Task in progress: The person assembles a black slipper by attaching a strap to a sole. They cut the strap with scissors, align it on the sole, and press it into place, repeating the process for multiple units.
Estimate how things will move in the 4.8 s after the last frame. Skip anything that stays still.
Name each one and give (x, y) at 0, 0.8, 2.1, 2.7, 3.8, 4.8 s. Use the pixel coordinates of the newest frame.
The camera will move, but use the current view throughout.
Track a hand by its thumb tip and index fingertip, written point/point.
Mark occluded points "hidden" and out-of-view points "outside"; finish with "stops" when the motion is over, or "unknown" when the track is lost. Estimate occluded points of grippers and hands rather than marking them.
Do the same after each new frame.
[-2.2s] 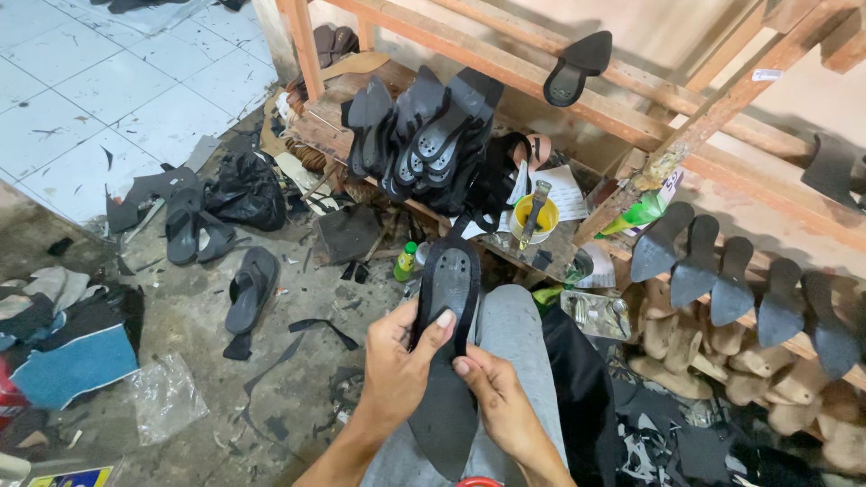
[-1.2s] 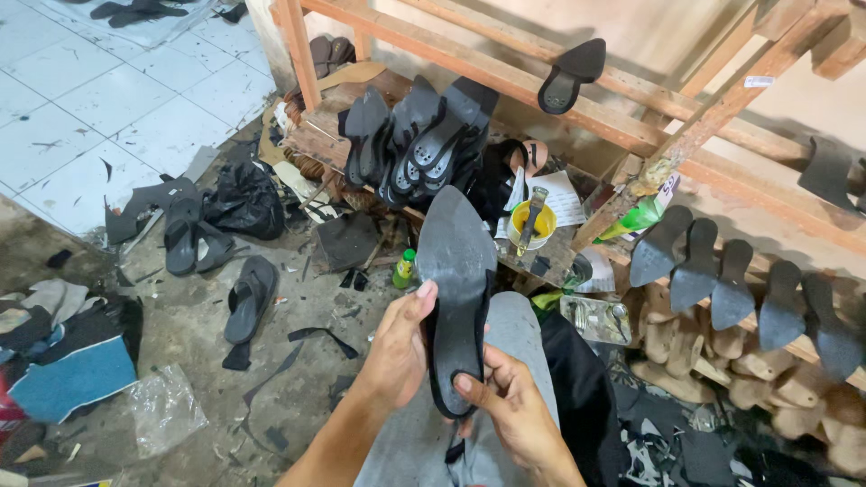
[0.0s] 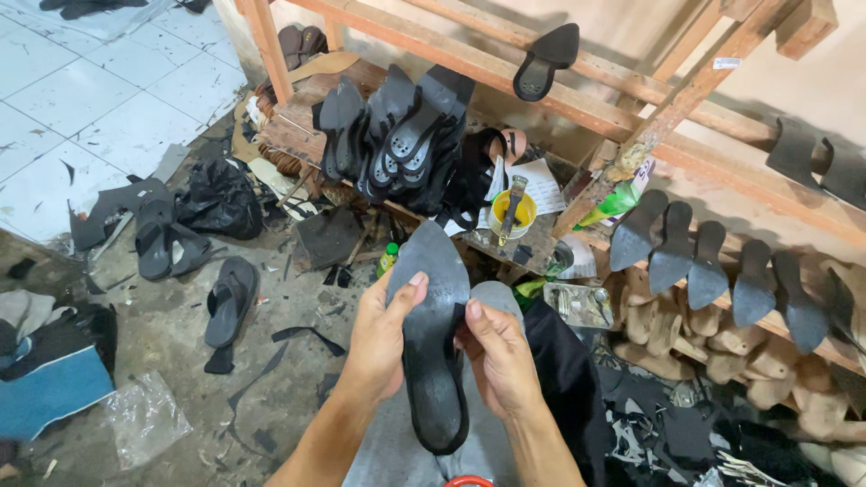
black pointed sole with fabric-wrapped edge: (432, 335) (405, 290) (439, 342) (431, 331) (426, 329) (430, 398)
left hand: (422, 281)/(434, 269) (386, 246)/(396, 234) (436, 303)/(448, 304) (421, 297)/(432, 300) (417, 272)/(429, 270) (457, 336)/(449, 344)
right hand: (475, 306)/(452, 325) (446, 353)/(434, 371) (465, 293)/(456, 281) (464, 346)/(450, 354) (467, 338)/(462, 359) (460, 313)/(452, 314)

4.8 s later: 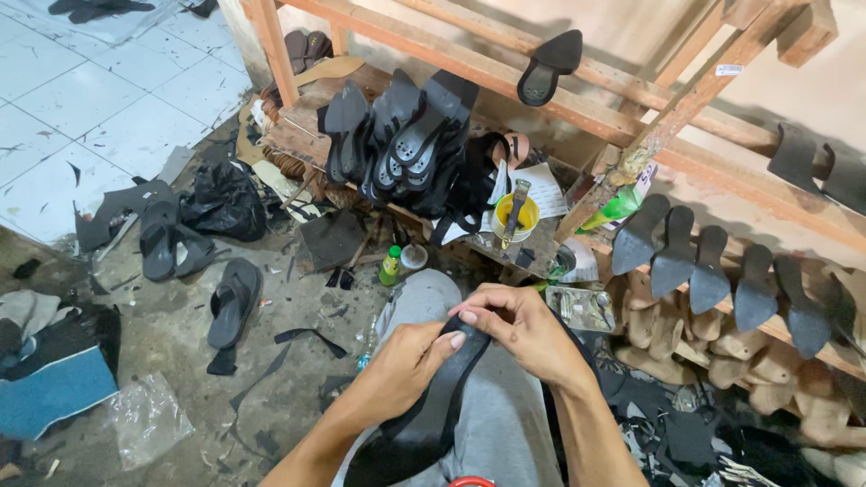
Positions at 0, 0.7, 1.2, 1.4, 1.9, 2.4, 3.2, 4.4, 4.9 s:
black pointed sole with fabric-wrapped edge: (433, 399) (410, 260) (406, 257) (414, 274) (449, 298) (460, 326) (421, 296) (460, 295) (478, 311)
left hand: (460, 338)/(452, 346) (405, 254)/(430, 243) (385, 269)/(412, 257) (411, 267)/(416, 256) (444, 308)/(422, 270) (434, 307)/(441, 291) (391, 286)/(399, 285) (427, 286)/(450, 278) (441, 319)/(484, 329)
right hand: (464, 315)/(456, 316) (443, 369)/(457, 330) (439, 356)/(447, 338) (439, 357)/(444, 331) (456, 310)/(457, 308) (490, 285)/(480, 300) (460, 358)/(436, 368) (492, 344)/(476, 323) (529, 287)/(500, 286)

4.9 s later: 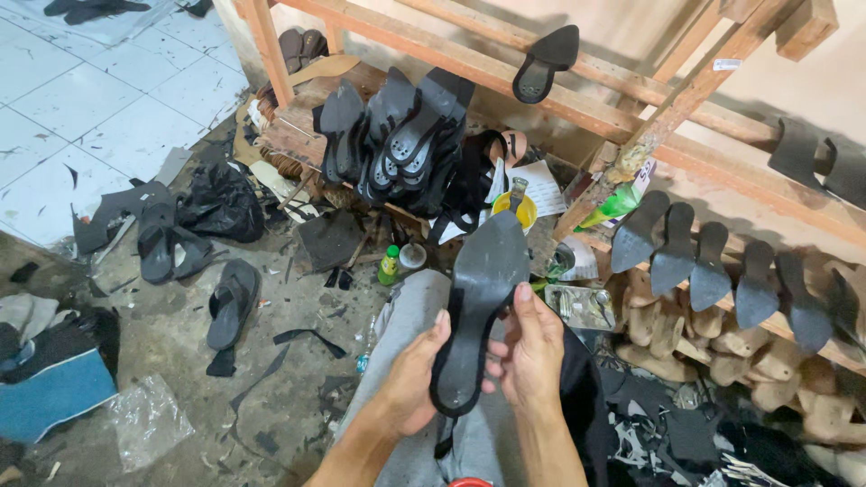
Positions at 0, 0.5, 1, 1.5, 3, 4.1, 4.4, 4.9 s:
black pointed sole with fabric-wrapped edge: (476, 311) (419, 261) (440, 252) (553, 43) (573, 67) stops
long black fabric strap: (470, 173) (470, 173) (470, 173) (470, 173) (475, 171) (484, 295) (446, 305) (484, 319)
left hand: (438, 320)/(481, 329) (429, 300)/(421, 266) (412, 283)/(455, 279) (427, 302)/(443, 282) (480, 185)/(479, 180) (415, 312)/(419, 262) (449, 315)/(442, 267) (488, 332)/(460, 276)
right hand: (526, 286)/(497, 286) (444, 345)/(441, 324) (465, 327)/(449, 317) (537, 91)/(530, 87) (406, 315)/(401, 306) (408, 279)/(416, 251) (501, 343)/(501, 315) (547, 363)/(537, 350)

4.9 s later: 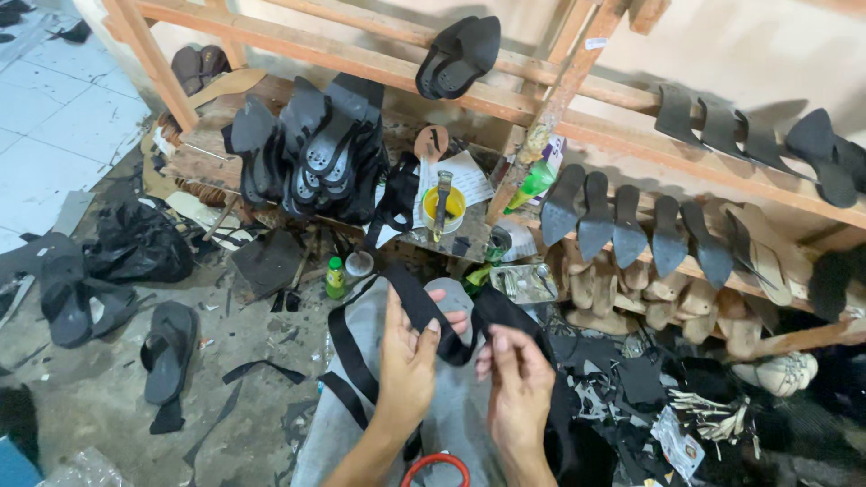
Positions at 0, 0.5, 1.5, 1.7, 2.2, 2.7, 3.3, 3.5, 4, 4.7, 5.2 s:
long black fabric strap: (426, 314) (425, 317) (463, 331) (455, 331) (437, 284) (374, 329) (281, 293) (251, 287) (410, 325) (453, 306) (417, 299)
red-handled scissors: (436, 472) (436, 472) (436, 472) (436, 472) (436, 472) (436, 472) (436, 472) (436, 472) (436, 472) (411, 474) (475, 403)
left hand: (435, 325)/(400, 276) (422, 310)/(399, 265) (446, 345)/(452, 312) (445, 338)/(445, 312) (329, 259)/(336, 263) outside outside (0, 217)/outside (439, 373)/(432, 297) (447, 290)/(443, 289) (428, 265)/(432, 268)
right hand: (496, 343)/(486, 333) (428, 374)/(430, 335) (473, 331)/(456, 314) (463, 329)/(445, 313) (569, 319)/(559, 287) (756, 361)/(764, 351) (571, 359)/(564, 347) (577, 371)/(574, 341) (437, 350)/(446, 331) (416, 478)/(419, 473) (482, 452)/(433, 433)

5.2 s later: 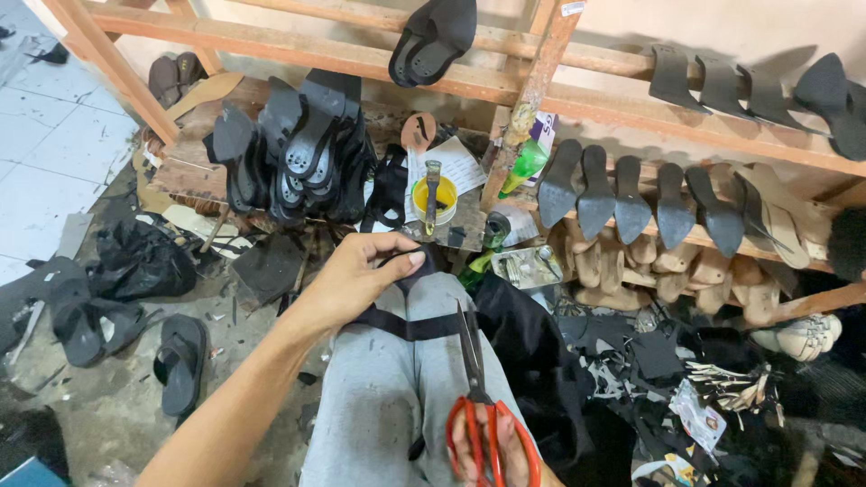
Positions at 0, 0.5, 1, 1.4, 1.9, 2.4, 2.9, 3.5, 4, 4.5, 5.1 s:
long black fabric strap: (399, 304) (421, 315) (422, 311) (420, 308) (413, 304) (414, 318) (592, 320) (614, 324) (654, 296) (645, 132) (675, 100)
red-handled scissors: (479, 399) (463, 364) (463, 362) (460, 360) (460, 365) hidden hidden hidden hidden hidden hidden
plain black pointed sole: hidden hidden hidden hidden hidden hidden outside outside outside outside (305, 207)
left hand: (418, 262)/(423, 265) (422, 304)/(424, 305) (416, 306)/(410, 310) (412, 302)/(404, 308) (406, 299)/(400, 305) (390, 302)/(394, 291) (563, 295)/(580, 263) outside outside outside (307, 237)/(249, 203)
right hand: (488, 448)/(440, 430) (492, 387)/(422, 365) (492, 387)/(420, 370) (491, 385)/(423, 381) (481, 384)/(444, 402) (434, 454)/(429, 438) (663, 330)/(664, 333) (610, 332)/(607, 324) (693, 272)/(677, 269) outside outside

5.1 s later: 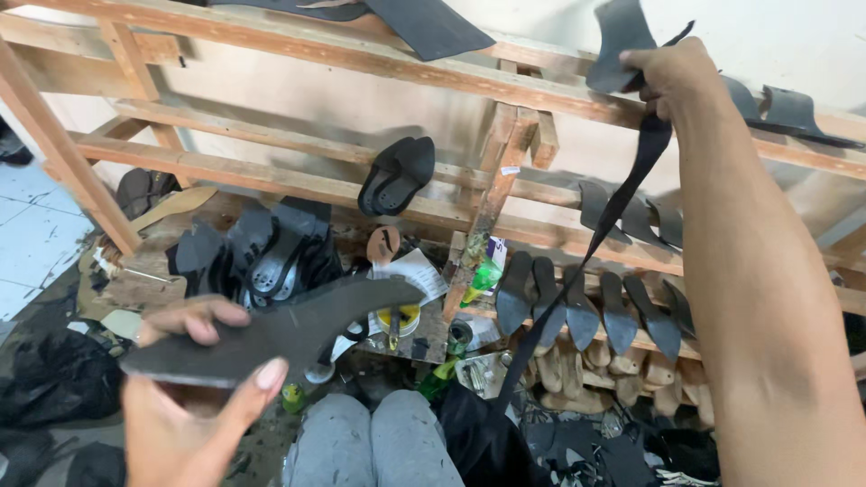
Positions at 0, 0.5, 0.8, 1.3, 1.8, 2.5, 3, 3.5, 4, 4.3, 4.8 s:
long black fabric strap: (602, 230) (595, 296) (585, 374) (460, 432) (421, 440) (368, 445) (363, 448) (383, 445) (404, 454) (396, 453) (377, 438)
plain black pointed sole: (271, 338) (310, 463) (305, 460) (355, 462) (339, 447) (324, 433) (314, 435) (329, 446) (321, 452) (309, 440) (304, 454)
plain black pointed sole: (620, 45) (590, 74) (590, 74) hidden hidden hidden hidden hidden hidden hidden hidden
left hand: (269, 367)/(213, 334) (286, 433)/(284, 410) (290, 433)/(266, 391) (344, 426)/(324, 381) (326, 427)/(308, 394) (322, 425)/(291, 392) (317, 427)/(285, 392) (317, 434)/(289, 408) (317, 431)/(292, 402) (374, 464)/(361, 427) (378, 437)/(384, 448)

